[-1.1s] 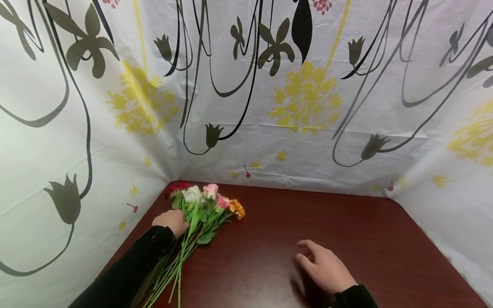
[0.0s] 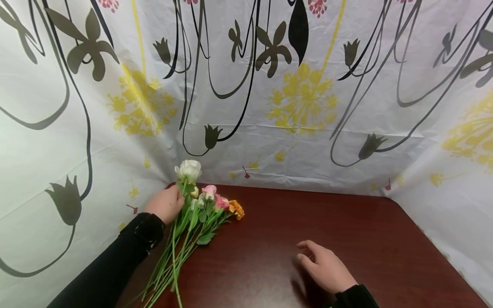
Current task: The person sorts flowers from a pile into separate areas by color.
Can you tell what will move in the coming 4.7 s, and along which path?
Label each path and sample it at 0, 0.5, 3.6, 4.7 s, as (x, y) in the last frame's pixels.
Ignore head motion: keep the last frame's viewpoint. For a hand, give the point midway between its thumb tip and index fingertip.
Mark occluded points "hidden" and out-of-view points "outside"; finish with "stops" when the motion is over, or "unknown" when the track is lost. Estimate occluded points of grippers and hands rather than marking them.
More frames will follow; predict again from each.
large white rose: (183, 195) (195, 191) (424, 252) (429, 256)
left hand: (181, 200) (196, 193) (197, 240) (189, 245)
right hand: (298, 253) (289, 252) (406, 269) (347, 263)

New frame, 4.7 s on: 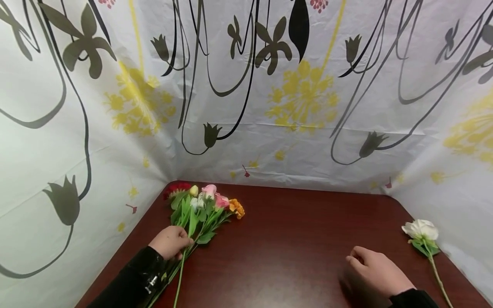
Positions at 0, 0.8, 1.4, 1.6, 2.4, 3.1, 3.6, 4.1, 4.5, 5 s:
white tulip: (191, 228) (196, 218) (235, 223) (249, 231) (266, 238) (413, 256) (419, 260) (427, 264) stops
left hand: (189, 245) (200, 230) (240, 238) (255, 245) (264, 254) (223, 247) (217, 247) (208, 246) (201, 246) (191, 253)
right hand: (349, 263) (333, 262) (281, 260) (265, 262) (280, 268) (436, 294) unknown

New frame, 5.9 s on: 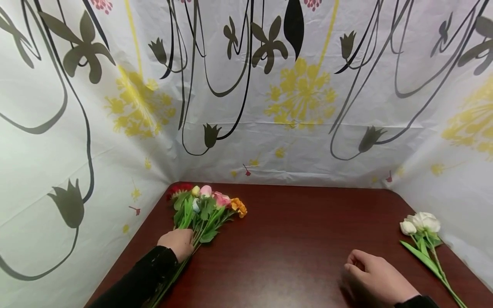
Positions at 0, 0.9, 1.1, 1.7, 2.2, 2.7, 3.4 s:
small light pink rose: (203, 204) (200, 189) (203, 191) (216, 188) (240, 195) (247, 200) (247, 197)
left hand: (189, 248) (189, 226) (189, 220) (211, 226) (241, 230) (254, 233) (258, 233)
right hand: (350, 270) (350, 272) (351, 272) (336, 267) (282, 257) (259, 255) (269, 260)

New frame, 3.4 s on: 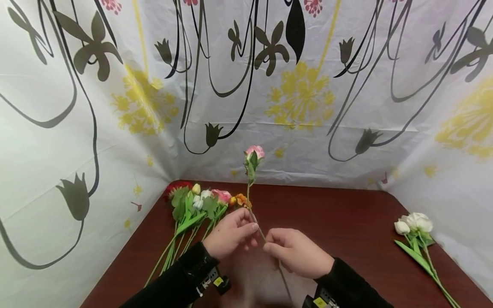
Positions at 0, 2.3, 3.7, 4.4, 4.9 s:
small light pink rose: (249, 192) hidden (380, 244) stops
large deep pink rose: (215, 215) (215, 215) (217, 216) (218, 213) (235, 202)
left hand: (259, 228) (203, 245) (203, 255) (215, 245) (235, 238)

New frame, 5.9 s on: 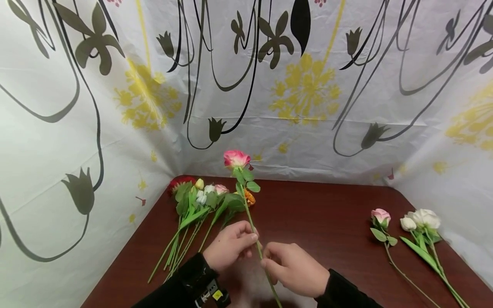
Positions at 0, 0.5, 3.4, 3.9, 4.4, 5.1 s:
large deep pink rose: (245, 201) (247, 203) (370, 236) stops
left hand: (260, 239) (263, 243) (208, 246) (211, 252) (207, 258) (206, 256)
right hand: (265, 267) (265, 266) (415, 288) (385, 276) (376, 275) (373, 279)

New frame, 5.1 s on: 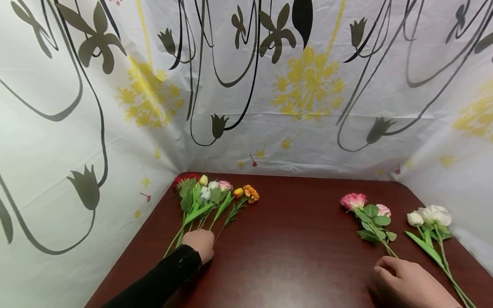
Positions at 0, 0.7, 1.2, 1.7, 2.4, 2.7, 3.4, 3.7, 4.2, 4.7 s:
orange carnation: (234, 211) (234, 211) (235, 213) (239, 213) (269, 205) (284, 208) (312, 222) (328, 225) (334, 229) (331, 233)
left hand: (209, 251) (211, 248) (209, 248) (207, 249) (242, 259) (262, 267) (264, 261) (243, 254) (209, 241) (201, 246)
right hand: (377, 274) (375, 275) (375, 274) (368, 269) (300, 248) (281, 230) (316, 243) (340, 251) (349, 256) (353, 256)

